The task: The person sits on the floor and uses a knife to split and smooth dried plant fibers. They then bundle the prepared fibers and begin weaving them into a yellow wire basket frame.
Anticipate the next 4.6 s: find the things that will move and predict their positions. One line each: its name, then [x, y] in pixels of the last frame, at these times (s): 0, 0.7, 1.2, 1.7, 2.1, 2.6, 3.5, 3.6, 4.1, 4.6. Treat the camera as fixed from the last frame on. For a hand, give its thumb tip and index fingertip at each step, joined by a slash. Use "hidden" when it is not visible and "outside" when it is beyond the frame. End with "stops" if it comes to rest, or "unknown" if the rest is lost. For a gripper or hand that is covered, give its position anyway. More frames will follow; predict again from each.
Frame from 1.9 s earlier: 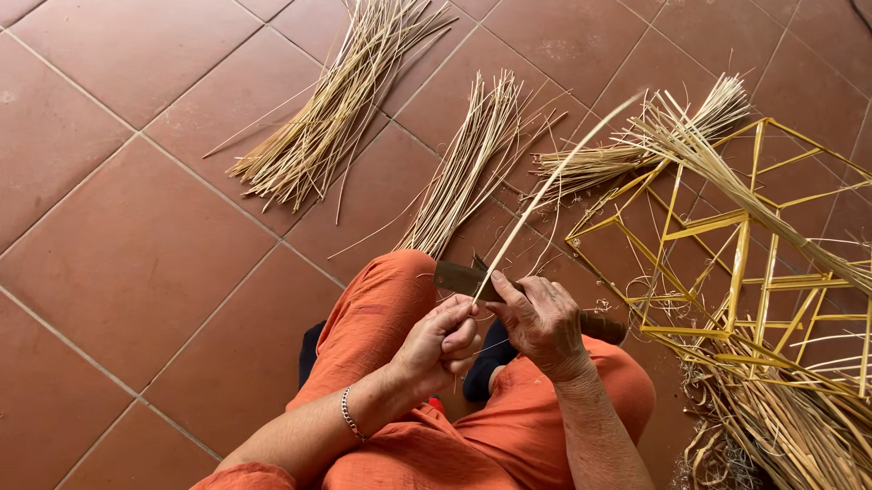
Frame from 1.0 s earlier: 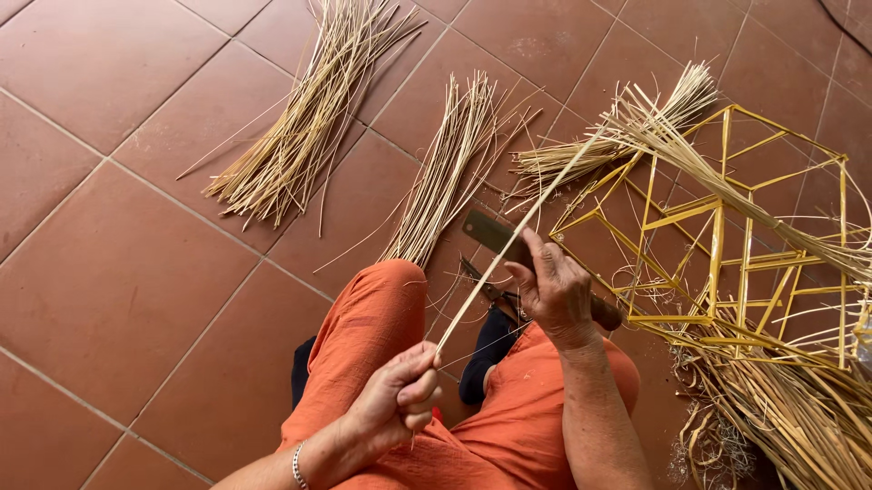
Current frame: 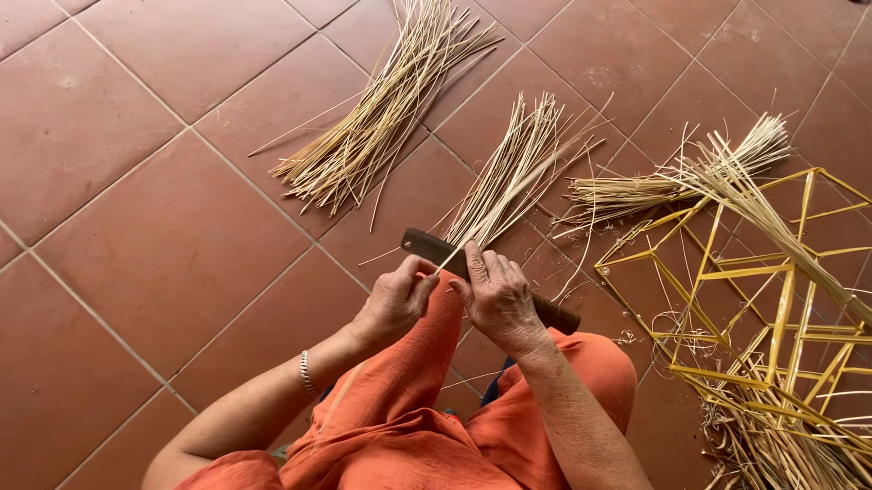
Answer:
knife with wooden handle: [488, 279] [518, 261] [587, 241] [647, 236] [599, 261] [534, 310] [525, 335] [512, 345] [520, 343] [548, 328]
long pale fiber strip: [465, 245] [483, 232] [460, 261] [367, 275] [351, 275] [475, 225] [572, 242] [575, 238] [570, 241] [572, 258]
left hand: [434, 278]/[433, 271] [426, 283]/[418, 284] [381, 309]/[376, 305] [334, 303]/[332, 297] [365, 269]/[364, 268] [428, 255]/[429, 252] [447, 306]/[451, 308] [455, 302]/[460, 304] [440, 321]/[445, 327] [379, 341]/[381, 350]
right hand: [455, 278]/[472, 239] [486, 257]/[508, 225] [561, 224]/[587, 204] [634, 229]/[636, 234] [600, 246]/[591, 234] [529, 275]/[522, 247] [517, 301]/[509, 274] [497, 313]/[490, 288] [508, 309]/[503, 292] [540, 292]/[542, 275]

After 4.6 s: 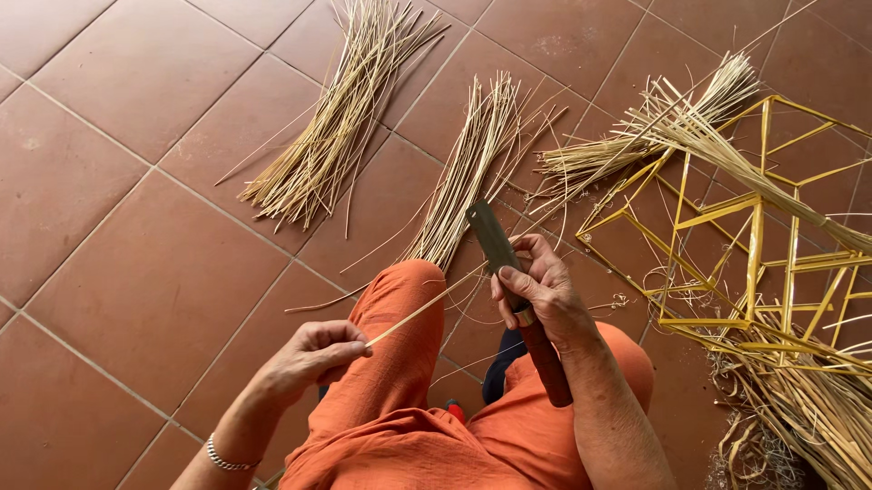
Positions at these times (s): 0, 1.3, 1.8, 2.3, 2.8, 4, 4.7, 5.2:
knife with wooden handle: [519, 302] [495, 315] [514, 303] [474, 323] [484, 321] [492, 325] [547, 275] [465, 335]
long pale fiber strip: [531, 229] [453, 282] [395, 324] [410, 312] [374, 346] [465, 257] [476, 258] [467, 235]
left hand: [359, 345]/[364, 353] [369, 349]/[376, 353] [326, 370]/[330, 377] [412, 315]/[412, 312] [390, 338]/[394, 339] [414, 296]/[418, 295] [381, 324]/[393, 327] [404, 309]/[415, 307]
right hand: [504, 269]/[505, 252] [476, 280]/[478, 266] [498, 268]/[500, 255] [457, 288]/[460, 273] [468, 287]/[469, 276] [475, 290]/[466, 273] [533, 234]/[532, 217] [442, 303]/[431, 281]

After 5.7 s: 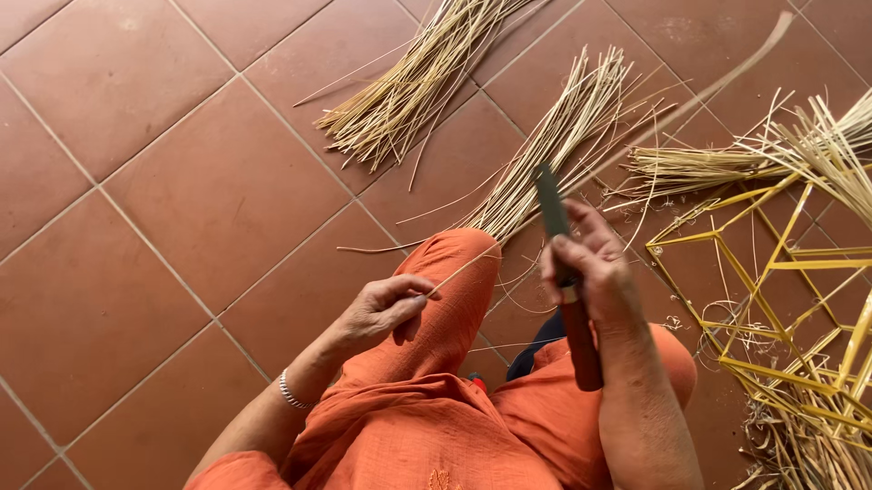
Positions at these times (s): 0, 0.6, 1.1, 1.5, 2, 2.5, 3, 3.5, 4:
knife with wooden handle: [567, 279] [503, 321] [528, 302] [533, 298] [523, 289] [517, 306] [543, 294] [576, 288] [530, 298]
long pale fiber strip: [545, 208] [535, 208] [541, 225] [542, 227] [546, 210] [529, 236] [492, 265] [470, 266] [536, 243]
left hand: [422, 298]/[436, 299] [442, 304]/[452, 309] [419, 328]/[427, 338] [393, 341]/[400, 353] [425, 300]/[433, 302] [442, 294]/[453, 305] [418, 306]/[427, 322] [364, 300]/[372, 317] [453, 287]/[461, 281]
right hand: [553, 243]/[549, 211] [486, 291]/[484, 268] [514, 268]/[514, 252] [522, 263]/[524, 249] [509, 257]/[512, 241] [500, 271]/[500, 258] [536, 256]/[538, 246] [578, 249]/[583, 237] [523, 265]/[528, 256]

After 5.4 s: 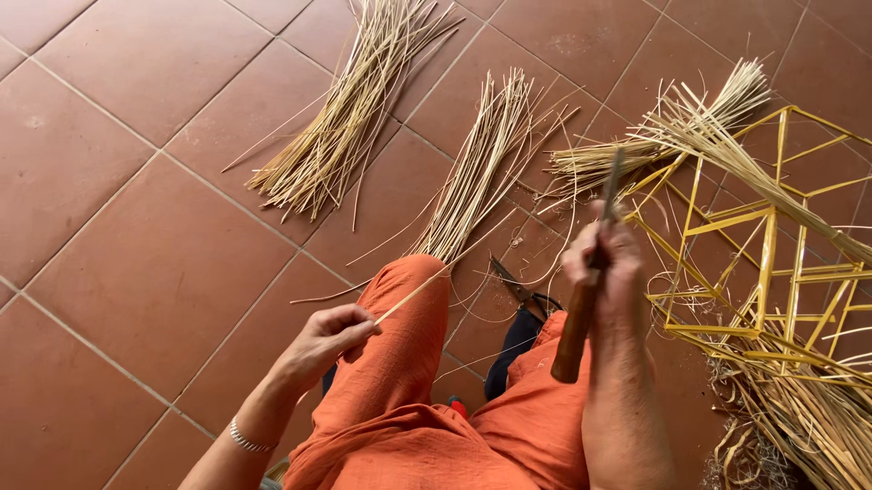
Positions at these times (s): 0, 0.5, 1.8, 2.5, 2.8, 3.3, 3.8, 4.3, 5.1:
knife with wooden handle: [593, 268] [510, 300] [529, 294] [594, 274] [538, 290] [493, 285] [522, 267] [463, 311] [484, 297]
long pale fiber strip: [402, 301] [447, 280] [417, 294] [276, 124] [89, 260] [399, 248] [468, 231] [489, 218] [463, 255]
left hand: [368, 327]/[373, 335] [401, 310]/[409, 319] [348, 332]/[355, 335] [246, 264]/[247, 260] [243, 206]/[239, 205] [407, 267]/[420, 262] [388, 285]/[396, 273] [411, 290]/[424, 287] [399, 314]/[413, 312]
right hand: [601, 223]/[587, 208] [492, 261]/[487, 248] [522, 254]/[517, 255] [603, 228]/[590, 219] [529, 250]/[514, 228] [476, 247]/[463, 213] [507, 232]/[495, 199] [443, 283]/[433, 270] [467, 265]/[463, 261]

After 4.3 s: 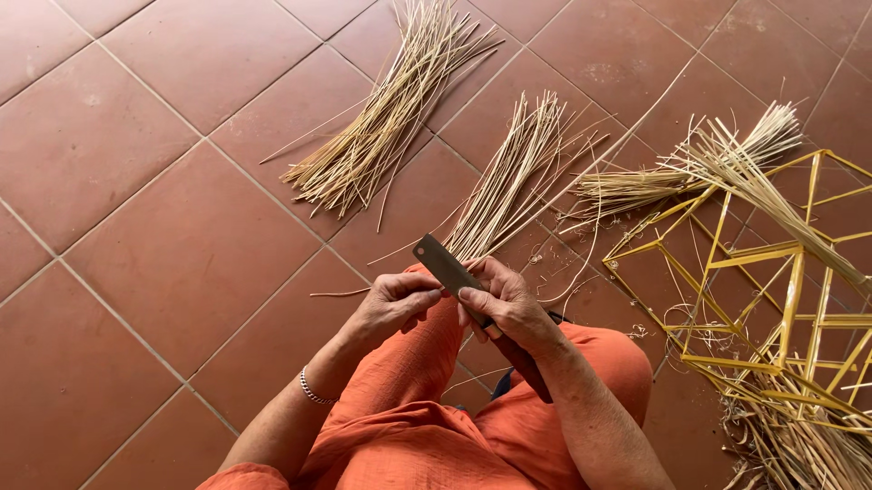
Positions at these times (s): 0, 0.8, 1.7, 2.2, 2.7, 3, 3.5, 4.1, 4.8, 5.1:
knife with wooden handle: [484, 318] [506, 307] [513, 305] [539, 301] [555, 300] [571, 297] [604, 294] [651, 303] [696, 303] [691, 292]
long pale fiber strip: [518, 230] [489, 264] [505, 256] [480, 273] [449, 293] [418, 302] [328, 317] [359, 237] [456, 223] hidden
left hand: [434, 293]/[446, 291] [420, 314]/[433, 314] [441, 290]/[445, 287] [427, 302]/[434, 300] [374, 327]/[381, 329] [342, 332]/[349, 335] [296, 331]/[302, 333] [347, 246]/[351, 242] [418, 250]/[413, 240] [419, 259]/[415, 253]
right hand: [466, 288]/[457, 275] [493, 273]/[489, 269] [505, 269]/[503, 262] [527, 266]/[525, 258] [552, 263]/[550, 253] [563, 262]/[561, 252] [612, 254]/[609, 249] [668, 267]/[663, 249] [720, 269]/[710, 253] [713, 264]/[703, 246]

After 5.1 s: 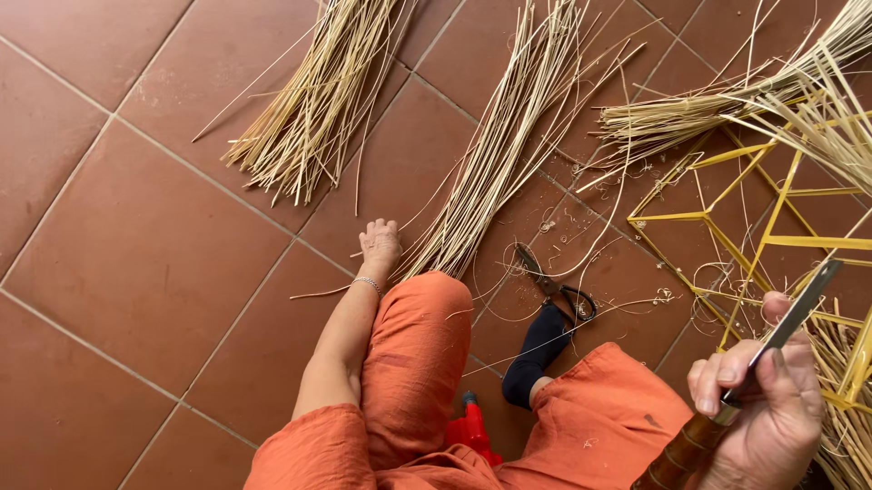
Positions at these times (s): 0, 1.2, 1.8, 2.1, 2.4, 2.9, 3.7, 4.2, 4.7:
knife with wooden handle: [743, 385] [660, 391] [724, 401] [712, 393] [707, 396] [700, 398] [669, 376] [699, 384] [775, 361]
thin curved fiber strip: hidden hidden [423, 146] [431, 139] [430, 144] [400, 154] [406, 167] [435, 133] [426, 166]
left hand: [400, 235]/[395, 228] [330, 242]/[335, 236] [432, 237]/[426, 238] [430, 242]/[428, 244] [420, 237]/[415, 237] [378, 252]/[380, 239] [378, 227]/[374, 223] [398, 195]/[394, 191] [353, 261]/[342, 249]
right hand: [781, 354]/[768, 312] [681, 351]/[676, 320] [762, 374]/[748, 300] [745, 357]/[733, 291] [744, 360]/[736, 295] [734, 368]/[729, 301] [687, 328]/[683, 282] [721, 349]/[714, 283] [778, 372]/[761, 302]

